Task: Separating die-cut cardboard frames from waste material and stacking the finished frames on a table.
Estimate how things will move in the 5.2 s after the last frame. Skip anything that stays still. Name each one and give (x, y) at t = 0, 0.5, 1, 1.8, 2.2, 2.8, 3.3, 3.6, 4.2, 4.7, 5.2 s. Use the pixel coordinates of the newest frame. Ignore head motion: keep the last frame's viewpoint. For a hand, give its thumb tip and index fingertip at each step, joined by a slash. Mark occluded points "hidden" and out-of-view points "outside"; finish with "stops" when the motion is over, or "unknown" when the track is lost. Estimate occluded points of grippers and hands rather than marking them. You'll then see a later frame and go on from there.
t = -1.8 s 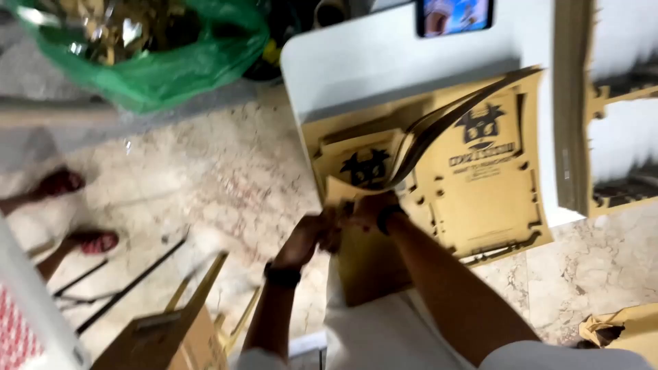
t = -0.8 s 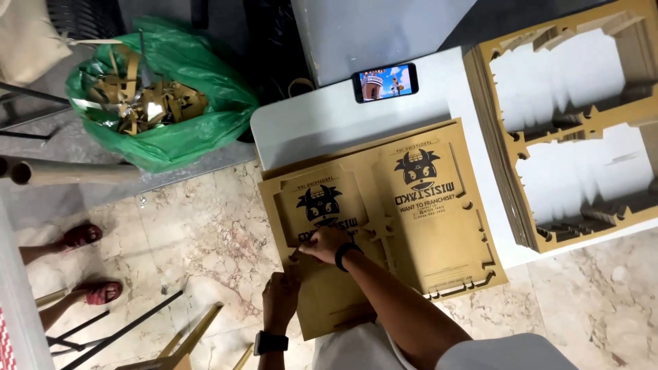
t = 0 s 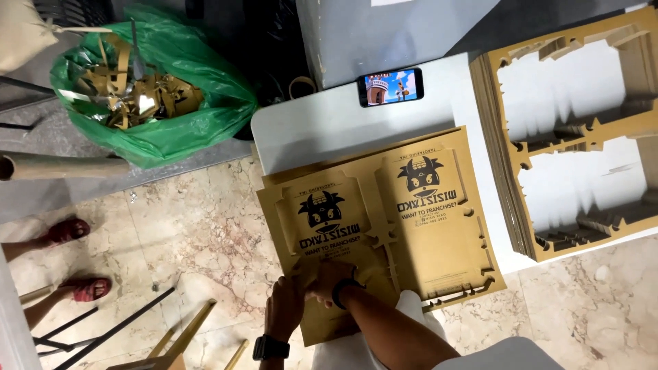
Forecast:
bunch of brown die-cut cardboard frames: (381, 236) (380, 235) (383, 233) (376, 236) (371, 237) (373, 243) (376, 245) (376, 246) (319, 227) (335, 213) (367, 234)
left hand: (301, 283)/(291, 288) (297, 295)/(289, 301) (308, 329)/(302, 322) (311, 314)/(302, 306) (313, 316)/(310, 314) (330, 321)/(328, 321) (330, 327)/(328, 326) (328, 330)/(329, 330) (303, 277)/(300, 278) (310, 327)/(286, 324) (334, 318)/(322, 319)
right hand: (302, 299)/(319, 303) (302, 293)/(317, 304) (297, 295)/(320, 303) (315, 328)/(326, 329) (313, 316)/(323, 322) (304, 330)/(326, 329) (329, 335)/(350, 330) (343, 328)/(357, 328) (302, 334)/(305, 321) (322, 310)/(338, 306) (316, 307)/(330, 310)

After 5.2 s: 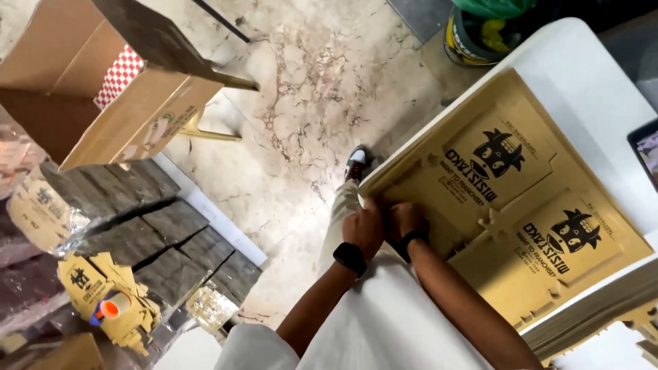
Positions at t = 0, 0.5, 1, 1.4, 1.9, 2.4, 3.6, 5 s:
bunch of brown die-cut cardboard frames: (499, 218) (506, 221) (490, 223) (491, 222) (484, 222) (517, 234) (495, 242) (489, 241)
left hand: (376, 222)/(369, 212) (377, 204)/(362, 211) (370, 210)/(359, 214) (375, 215)/(361, 219) (373, 215)/(355, 224) (404, 226)/(430, 174) (423, 272)/(483, 238) (422, 263)/(481, 234)
right hand: (385, 202)/(390, 216) (384, 221)/(396, 228) (382, 216)/(385, 223) (373, 222)/(386, 222) (377, 211)/(393, 206) (410, 294)/(402, 297) (394, 253)/(390, 258) (410, 263)/(407, 254)

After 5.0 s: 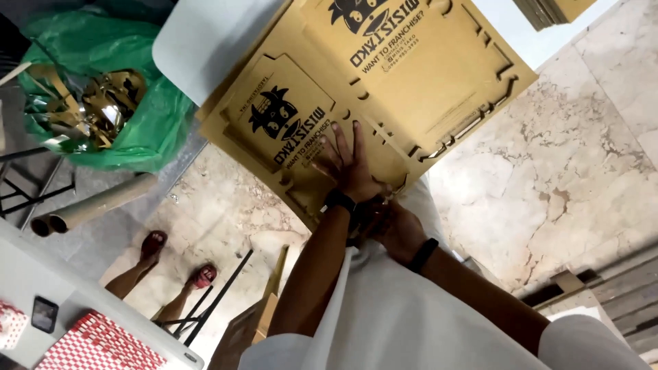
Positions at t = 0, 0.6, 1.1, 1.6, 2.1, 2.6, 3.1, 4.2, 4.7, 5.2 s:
bunch of brown die-cut cardboard frames: (365, 108) (364, 101) (356, 94) (357, 93) (364, 100) (359, 95) (363, 95) (360, 106) (366, 108) (363, 112)
left hand: (389, 186)/(354, 123) (402, 177)/(342, 131) (400, 182)/(343, 129) (394, 183)/(345, 127) (391, 170)/(345, 122) (379, 172)/(347, 122) (374, 169)/(344, 124) (278, 188)/(274, 165) (281, 192)/(260, 164) (281, 198)/(273, 167)
right hand: (392, 196)/(376, 205) (417, 166)/(407, 186) (414, 162)/(397, 166) (409, 166)/(418, 183) (398, 182)/(396, 182) unknown

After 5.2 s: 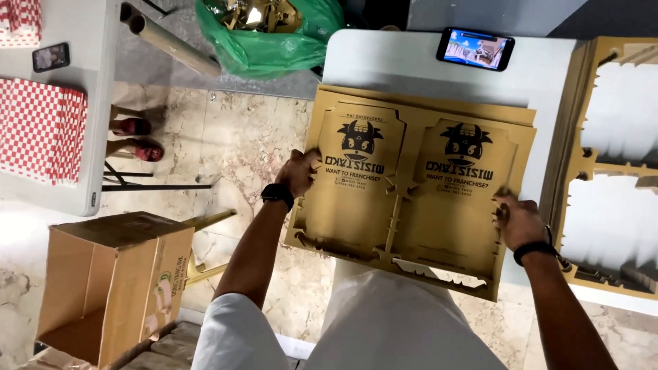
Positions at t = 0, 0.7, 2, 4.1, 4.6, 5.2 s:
bunch of brown die-cut cardboard frames: (401, 191) (402, 192) (429, 218) outside (618, 259) (529, 235)
left hand: (302, 178)/(321, 158) (310, 163)/(320, 146) (318, 244)/(360, 221) (489, 294)/(603, 272) (315, 228)/(322, 200) (345, 211)/(378, 170)
right hand: (501, 213)/(494, 199) (495, 217)/(493, 194) (541, 260)/(537, 231) unknown

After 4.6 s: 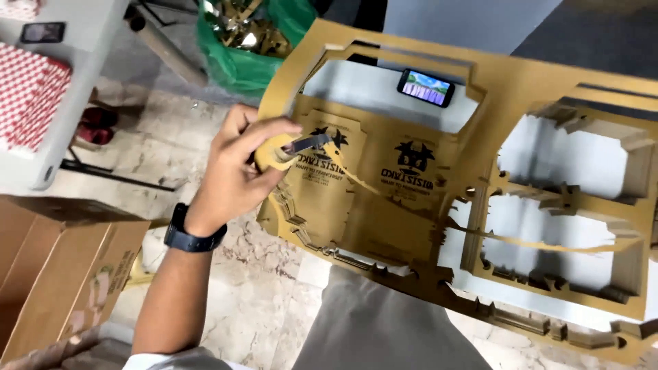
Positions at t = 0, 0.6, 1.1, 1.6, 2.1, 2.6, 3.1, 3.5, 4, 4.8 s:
bunch of brown die-cut cardboard frames: (478, 180) (445, 207) (506, 177) (545, 187) (637, 154) (623, 151) (625, 171) (639, 204) outside (363, 192)
left hand: (284, 161)/(293, 126) (308, 166)/(337, 136) (356, 117)/(378, 106) (407, 96)/(438, 84) (413, 76)/(441, 51) (374, 47)/(398, 18) (483, 16)/(528, 14) (645, 34)/outside outside (279, 183)/(290, 161)

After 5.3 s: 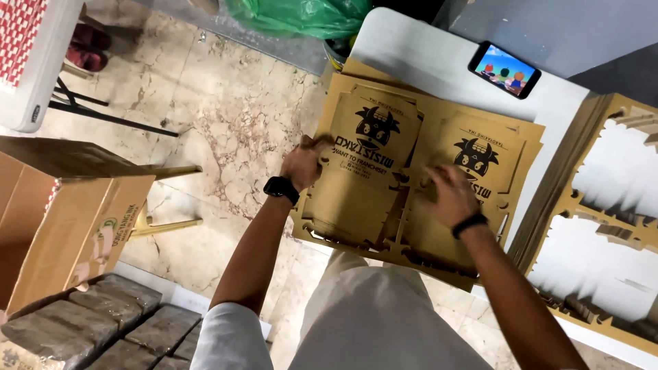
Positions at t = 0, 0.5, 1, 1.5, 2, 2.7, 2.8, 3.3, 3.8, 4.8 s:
bunch of brown die-cut cardboard frames: (409, 183) (405, 170) (405, 175) (411, 182) (419, 182) (599, 255) outside outside outside outside
left hand: (319, 168)/(332, 146) (320, 168)/(330, 146) (324, 170)/(327, 149) (322, 172)/(334, 147) (333, 168)/(354, 145) (510, 312)/(599, 300) outside outside outside unknown
right hand: (420, 199)/(425, 170) (403, 190)/(410, 168) (406, 192)/(414, 169) (416, 195)/(420, 171) (424, 194)/(422, 172) (546, 269)/(575, 251) (579, 302)/(616, 289) outside outside outside

